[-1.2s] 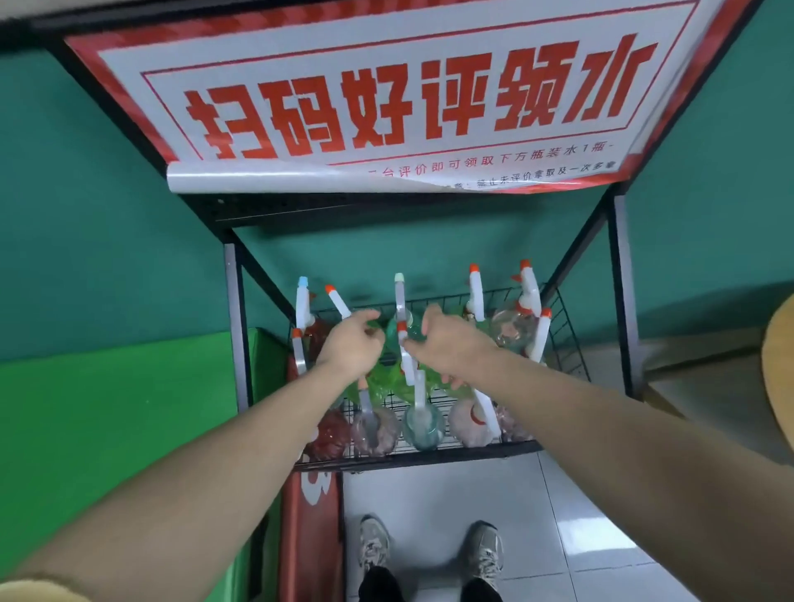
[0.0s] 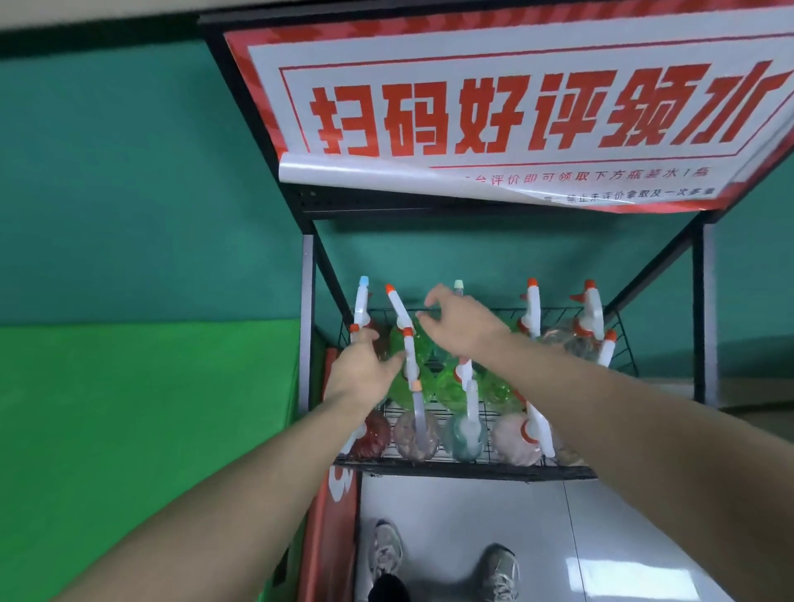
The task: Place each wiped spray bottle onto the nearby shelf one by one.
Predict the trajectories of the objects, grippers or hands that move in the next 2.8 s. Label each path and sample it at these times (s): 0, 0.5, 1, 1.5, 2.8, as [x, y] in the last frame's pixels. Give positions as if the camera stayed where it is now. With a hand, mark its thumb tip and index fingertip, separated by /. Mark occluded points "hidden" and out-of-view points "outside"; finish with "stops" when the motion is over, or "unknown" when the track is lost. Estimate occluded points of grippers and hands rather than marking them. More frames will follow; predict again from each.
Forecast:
green spray bottle with white head and orange tip: [406, 326] [402, 316] [405, 311] [393, 337] [393, 337]
teal spray bottle with grey head and red tip: [355, 335] [355, 335] [355, 335] [355, 335] [365, 372]
left hand: [402, 346]/[377, 332] [412, 343]/[408, 341] [415, 344]/[405, 346] [375, 389]/[354, 385] [356, 370]/[345, 378]
right hand: [422, 310]/[428, 306] [399, 294]/[411, 305] [400, 287]/[421, 287] [391, 316]/[390, 297] [372, 342]/[365, 348]

